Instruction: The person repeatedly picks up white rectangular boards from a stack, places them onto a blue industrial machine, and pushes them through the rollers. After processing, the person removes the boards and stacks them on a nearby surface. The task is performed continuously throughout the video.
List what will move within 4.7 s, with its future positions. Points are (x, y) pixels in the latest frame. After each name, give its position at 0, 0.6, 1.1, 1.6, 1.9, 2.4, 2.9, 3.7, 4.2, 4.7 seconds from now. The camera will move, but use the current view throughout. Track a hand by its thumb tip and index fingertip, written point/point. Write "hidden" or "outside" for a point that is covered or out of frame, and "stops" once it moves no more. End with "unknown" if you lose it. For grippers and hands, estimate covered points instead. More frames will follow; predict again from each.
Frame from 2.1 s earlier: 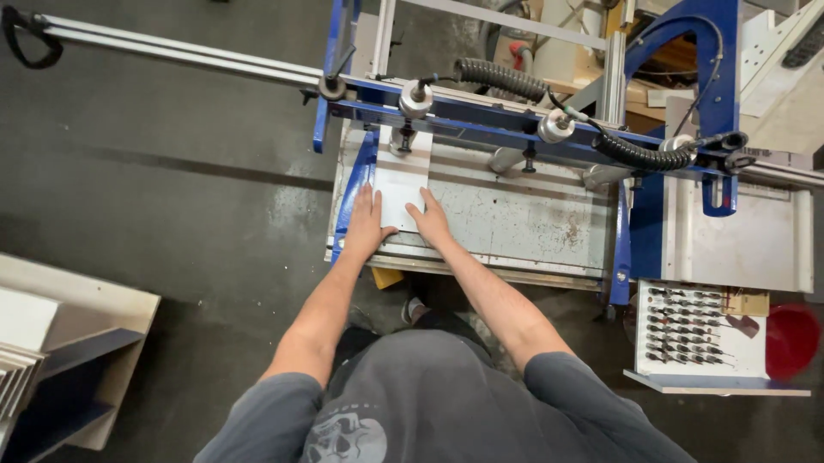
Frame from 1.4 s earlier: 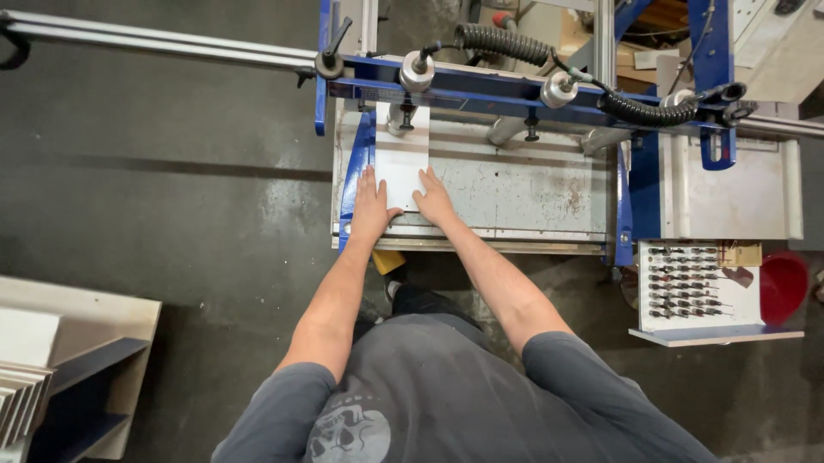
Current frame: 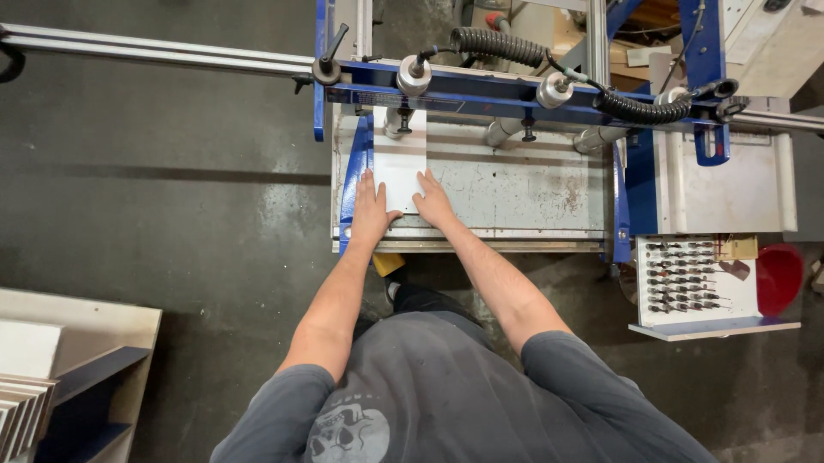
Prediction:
white rectangular board: (399, 157) (399, 157) (399, 156) (404, 156) (410, 162) (423, 177) (403, 235) (142, 407) outside outside
left hand: (402, 214)/(382, 182) (401, 213)/(382, 182) (402, 214)/(383, 181) (406, 214)/(386, 182) (405, 198)/(391, 179) (422, 183)/(406, 180) (396, 250)/(391, 254) outside outside outside
right hand: (416, 195)/(419, 173) (416, 194)/(418, 172) (416, 195)/(418, 173) (413, 215)/(424, 173) (432, 220)/(440, 173) (445, 187)/(454, 181) (439, 256)/(440, 239) (161, 425)/(154, 394) outside outside

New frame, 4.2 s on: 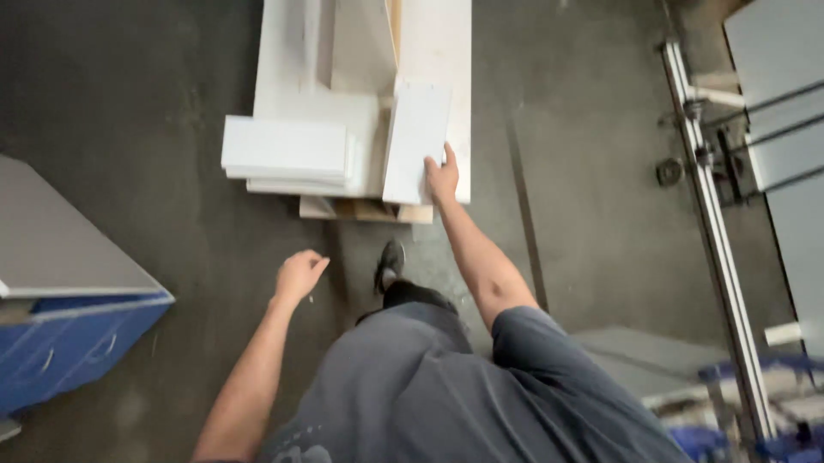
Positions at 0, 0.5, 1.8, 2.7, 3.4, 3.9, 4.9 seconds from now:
white rectangular board: (417, 144) (402, 137) (388, 158) stops
white rectangular board: (283, 145) (276, 154) (431, 392) outside outside (646, 458) (666, 452)
left hand: (326, 260)/(321, 262) (285, 172)/(282, 129) (436, 392)/outside outside outside outside outside/(668, 453)
right hand: (427, 158)/(447, 143) (413, 147)/(428, 136) outside/(349, 458) outside outside outside outside

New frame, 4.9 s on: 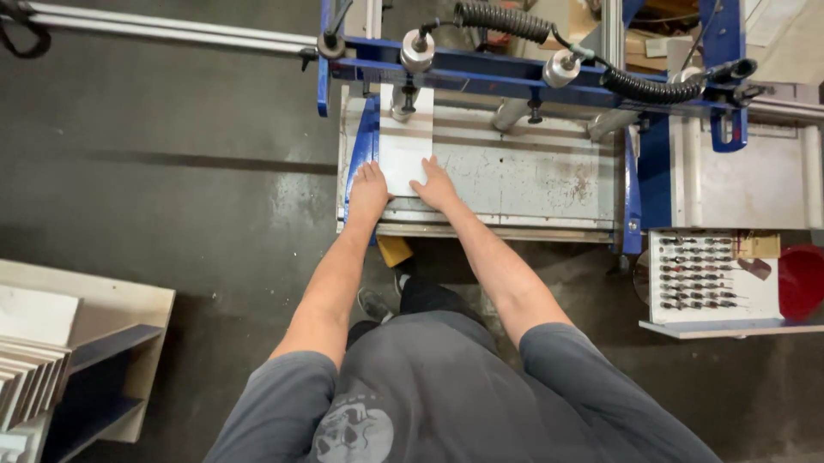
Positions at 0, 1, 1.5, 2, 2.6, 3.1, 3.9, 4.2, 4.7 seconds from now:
white rectangular board: (406, 141) (406, 140) (406, 140) (406, 140) (407, 140) (411, 141) (443, 164) (467, 188) (516, 248)
left hand: (392, 199)/(374, 162) (392, 199)/(374, 163) (392, 199)/(374, 163) (392, 198)/(373, 162) (393, 198)/(374, 162) (393, 199)/(376, 162) (437, 163)/(423, 159) (455, 193)/(438, 183) (522, 267)/(524, 263)
right hand: (410, 182)/(424, 160) (407, 186)/(423, 160) (407, 187)/(423, 160) (407, 187)/(423, 160) (409, 188)/(424, 159) (416, 199)/(429, 160) (452, 171)/(466, 158) (478, 200)/(491, 192) (567, 239)/(524, 250)

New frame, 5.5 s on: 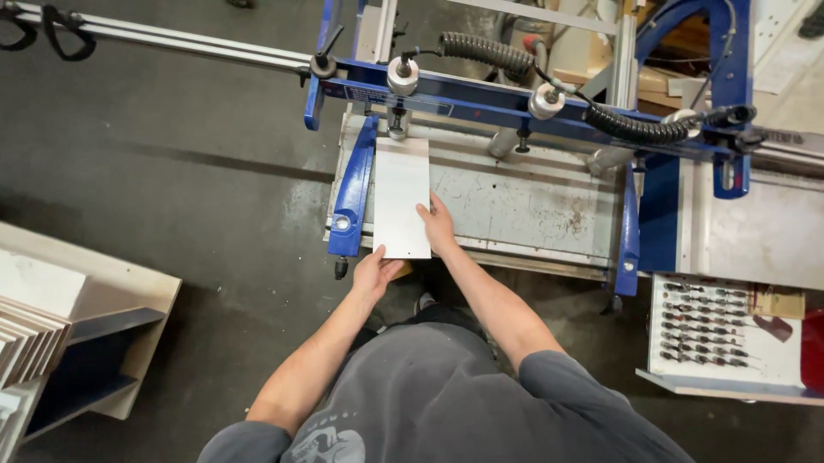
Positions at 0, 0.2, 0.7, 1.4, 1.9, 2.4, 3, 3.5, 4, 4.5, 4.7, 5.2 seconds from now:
white rectangular board: (402, 198) (400, 184) (397, 164) (392, 151) (390, 151) (390, 150) (390, 150) (390, 150) (391, 150) (393, 150) (397, 152) (412, 156)
left hand: (383, 244)/(384, 250) (380, 238)/(381, 243) (379, 220)/(379, 222) (386, 208)/(367, 165) (385, 210)/(367, 166) (386, 209)/(367, 166) (386, 210)/(368, 167) (387, 210)/(369, 166) (388, 210)/(369, 166) (388, 209)/(370, 167) (389, 210)/(371, 167) (394, 204)/(381, 174)
right hand: (417, 205)/(428, 189) (415, 201)/(425, 191) (403, 183)/(420, 172) (406, 180)/(418, 163) (395, 184)/(415, 163) (395, 183)/(415, 162) (396, 184)/(415, 162) (396, 184)/(416, 162) (395, 183)/(416, 162) (396, 185)/(418, 163) (397, 185)/(419, 162) (412, 215)/(427, 174)

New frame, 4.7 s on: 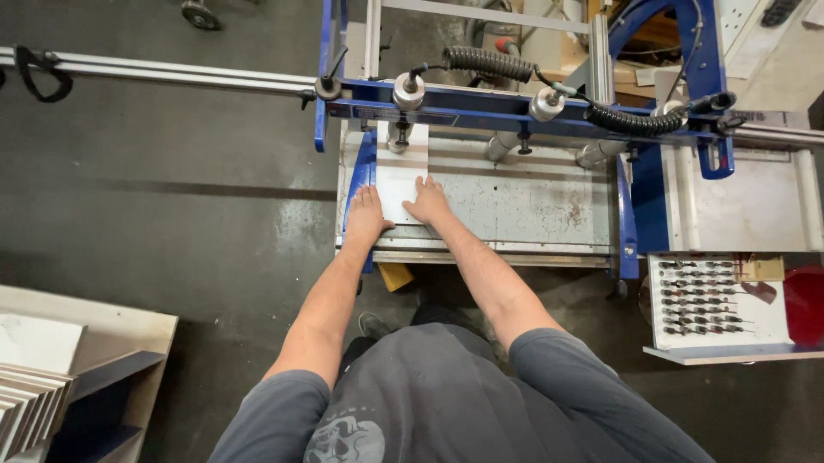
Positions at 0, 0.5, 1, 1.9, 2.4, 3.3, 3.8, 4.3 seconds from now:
white rectangular board: (402, 171) (406, 176) (419, 185) (335, 276) (167, 402) outside outside outside
left hand: (393, 227)/(372, 186) (401, 221)/(384, 193) (422, 195)/(395, 190) (348, 294)/(307, 312) outside outside outside outside
right hand: (402, 203)/(420, 178) (420, 231)/(431, 189) (433, 202)/(449, 185) (374, 285)/(376, 275) (189, 414)/(186, 387) outside outside outside

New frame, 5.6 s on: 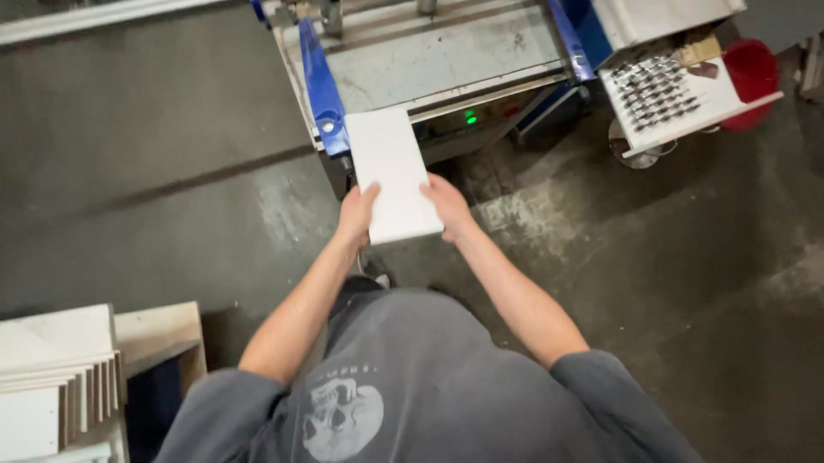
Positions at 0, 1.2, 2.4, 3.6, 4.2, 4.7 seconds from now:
white rectangular board: (393, 176) (359, 83) (353, 46) stops
left hand: (379, 183)/(375, 187) (363, 129)/(368, 138) (367, 91)/(340, 67) stops
right hand: (416, 184)/(414, 176) (390, 64)/(392, 62) (362, 65)/(368, 48) (359, 60)/(365, 39) stops

